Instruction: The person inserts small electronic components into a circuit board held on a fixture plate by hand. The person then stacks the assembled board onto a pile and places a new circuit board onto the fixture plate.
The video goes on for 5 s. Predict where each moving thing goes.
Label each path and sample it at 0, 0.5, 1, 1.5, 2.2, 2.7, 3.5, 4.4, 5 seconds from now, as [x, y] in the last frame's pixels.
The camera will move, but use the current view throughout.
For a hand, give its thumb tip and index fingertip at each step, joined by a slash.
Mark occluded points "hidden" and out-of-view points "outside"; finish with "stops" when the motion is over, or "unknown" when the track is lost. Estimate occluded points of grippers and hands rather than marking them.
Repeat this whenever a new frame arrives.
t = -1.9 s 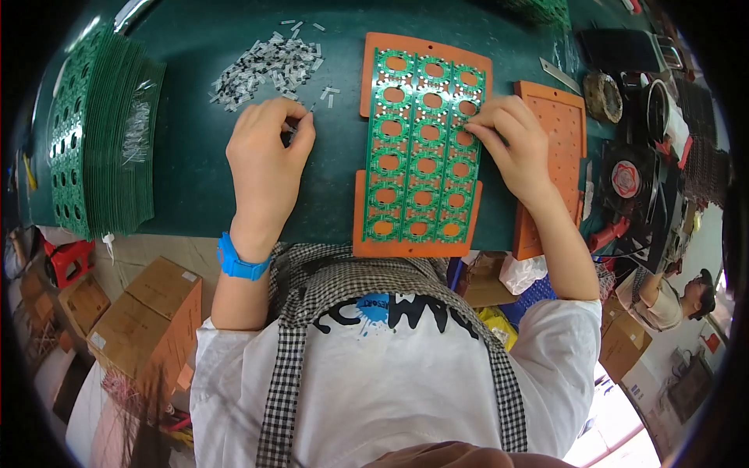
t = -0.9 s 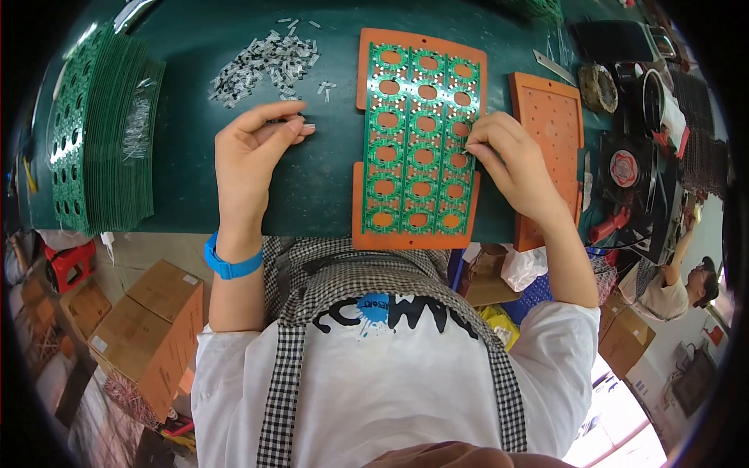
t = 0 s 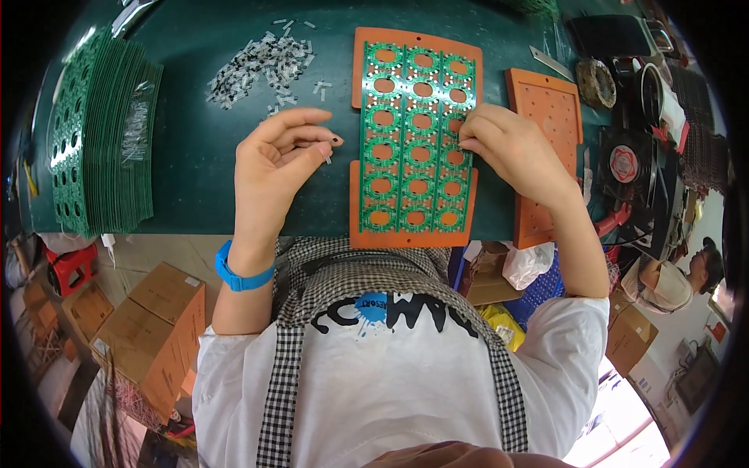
small grey and black component: [335, 140] [358, 159] [380, 178] [436, 226] [457, 171] [454, 170] hidden hidden hidden
small grey and black component: [328, 159] [348, 175] [378, 203] [411, 235] [383, 194] [393, 197] [457, 205] stops
left hand: [325, 145]/[325, 113] [346, 161]/[349, 130] [367, 180]/[372, 145] [414, 223]/[425, 187] [379, 195]/[390, 160] [386, 205]/[392, 169] [366, 145]/[371, 111] [305, 81]/[305, 72] [298, 74]/[299, 58]
right hand: [469, 148]/[471, 133] [468, 147]/[471, 134] [467, 154]/[468, 141] [437, 231]/[439, 217] [461, 170]/[466, 165] [458, 176]/[465, 170] [463, 203]/[466, 198] [459, 203]/[464, 196] [457, 205]/[462, 200]

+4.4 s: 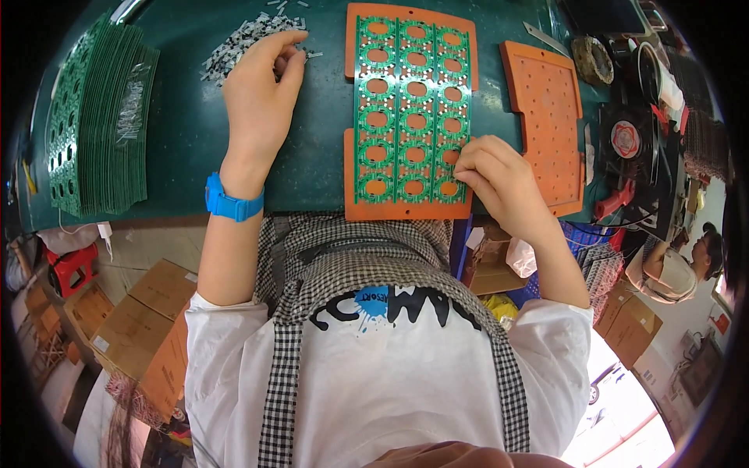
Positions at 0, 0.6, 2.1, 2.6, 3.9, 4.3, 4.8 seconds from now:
orange fixture plate: [412, 113] [412, 113] [420, 129] [397, 129] stops
green circuit board panel: [415, 105] [415, 105] [425, 134] [404, 132] stops
small grey and black component: hidden hidden [336, 113] [368, 141] [390, 42] hidden hidden
small grey and black component: hidden hidden hidden hidden [313, 101] [357, 111] [395, 62]
left hand: [300, 58]/[301, 50] [293, 51]/[294, 36] [329, 126]/[333, 107] [360, 130]/[358, 96] [298, 95]/[301, 70] [347, 94]/[355, 70] [324, 60]/[313, 57]
right hand: [461, 176]/[465, 169] [458, 180]/[463, 173] [407, 32]/[404, 40] [380, 130]/[374, 119] [403, 46]/[402, 36] [371, 115]/[367, 102] [405, 59]/[399, 48]

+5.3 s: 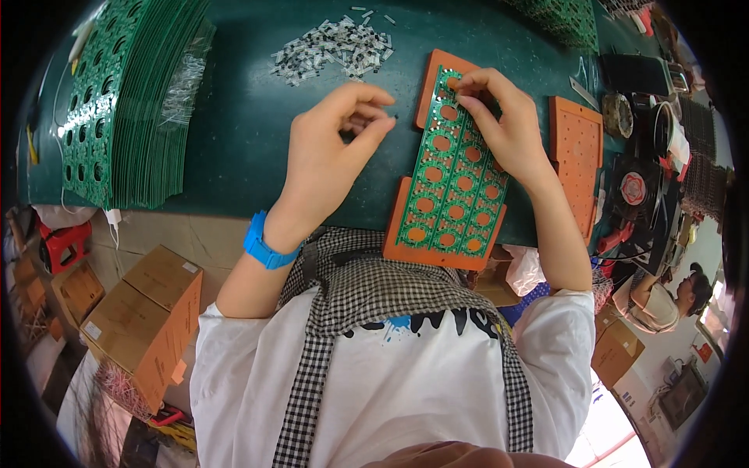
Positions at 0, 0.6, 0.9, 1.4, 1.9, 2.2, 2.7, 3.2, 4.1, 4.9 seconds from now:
small grey and black component: [394, 117] [377, 134] [378, 140] [415, 175] [446, 127] [445, 130] hidden hidden hidden hidden
small grey and black component: hidden hidden hidden hidden hidden hidden [411, 172] [445, 159] hidden hidden
left hand: [386, 120]/[386, 103] [367, 140]/[370, 117] [369, 141]/[372, 118] [407, 168]/[408, 127] [362, 114]/[357, 100] [372, 125]/[369, 114] [404, 156]/[410, 142] [374, 117]/[368, 93] [418, 170]/[426, 135] [389, 137]/[386, 127]
right hand: [466, 99]/[462, 82] [466, 99]/[464, 85] [470, 97]/[465, 86] [428, 175]/[430, 152] [453, 128]/[459, 122] [453, 130]/[460, 122] [436, 174]/[435, 150] [457, 158]/[458, 153] [443, 179]/[442, 156] [440, 193]/[443, 186]

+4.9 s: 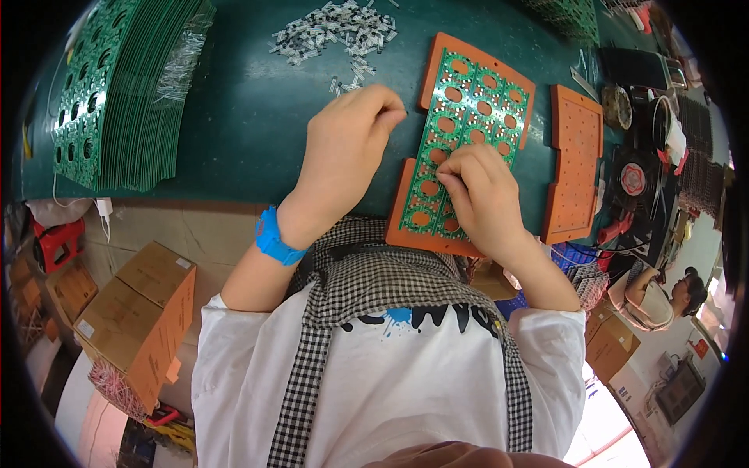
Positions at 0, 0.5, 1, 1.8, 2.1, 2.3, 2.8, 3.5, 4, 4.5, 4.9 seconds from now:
small grey and black component: hidden [436, 185] [429, 208] hidden hidden hidden hidden hidden hidden hidden hidden
small grey and black component: hidden hidden hidden [441, 156] [464, 164] [466, 210] [455, 209] [455, 208] [454, 207] hidden hidden
small grey and black component: hidden hidden hidden hidden hidden hidden [419, 146] [437, 166] [442, 174] [460, 197] [467, 181]
left hand: [392, 120]/[389, 110] [427, 185]/[435, 149] [362, 102]/[353, 93] [426, 148]/[431, 114] [436, 157]/[443, 129] [394, 122]/[407, 107] [411, 137]/[417, 126] [431, 161]/[436, 136] [438, 167]/[444, 140] [455, 198]/[465, 169] [398, 129]/[405, 106]
right hand: [443, 179]/[447, 171] [437, 197]/[444, 177] [436, 208]/[440, 204] [438, 185]/[451, 164] [467, 172]/[474, 158] [477, 207]/[479, 203] [461, 213]/[467, 207] [463, 215]/[466, 207] [460, 221]/[463, 211] [465, 204]/[468, 186] [477, 184]/[482, 180]

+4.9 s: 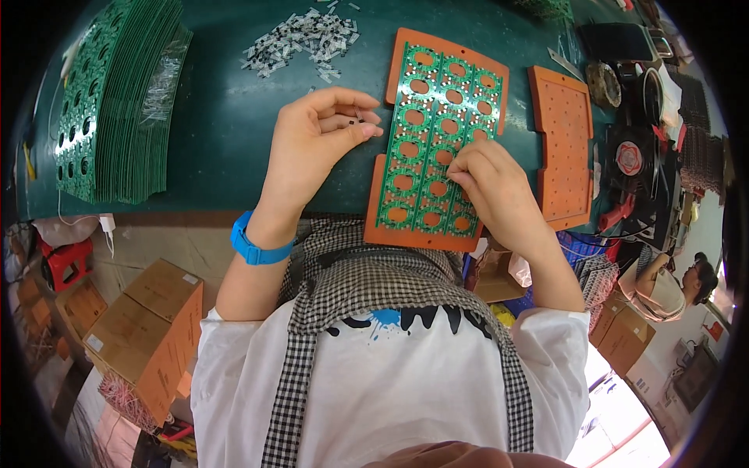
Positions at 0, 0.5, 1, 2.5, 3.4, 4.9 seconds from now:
small grey and black component: [353, 122] [374, 129] [395, 138] [451, 147] hidden hidden
small grey and black component: hidden hidden hidden [390, 120] [424, 155] [447, 128]
left hand: [369, 128]/[375, 105] [370, 117]/[374, 92] [388, 127]/[389, 100] [382, 124]/[391, 111] [418, 152]/[424, 124] [373, 118]/[375, 73]
right hand: [457, 177]/[462, 171] [451, 179]/[456, 173] [455, 176]/[460, 170] [460, 147]/[465, 143] [442, 174]/[449, 144] [460, 140]/[462, 122]

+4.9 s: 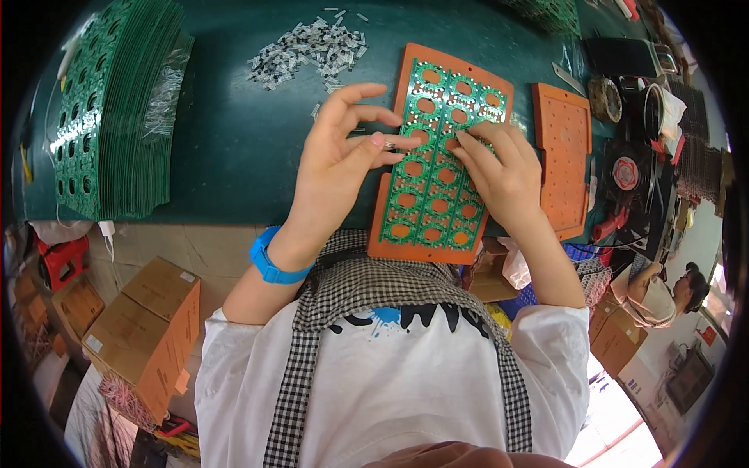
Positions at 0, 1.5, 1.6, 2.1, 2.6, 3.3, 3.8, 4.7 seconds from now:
small grey and black component: [387, 144] [463, 102] [466, 101] [463, 101] hidden hidden hidden hidden
small grey and black component: hidden hidden hidden [399, 152] [425, 161] [471, 81] [468, 79] hidden
left hand: [377, 135]/[381, 88] [354, 152]/[351, 145] [369, 151]/[370, 142] [390, 153]/[397, 134] [416, 161]/[423, 126] [350, 132]/[343, 123] [360, 123]/[364, 112] [330, 125]/[314, 112]
right hand: [461, 155]/[464, 137] [481, 106]/[476, 95] [479, 107]/[474, 101] [474, 105]/[471, 89] [434, 167]/[437, 156] [480, 80]/[481, 74] [475, 89]/[478, 79] [503, 90]/[505, 87]

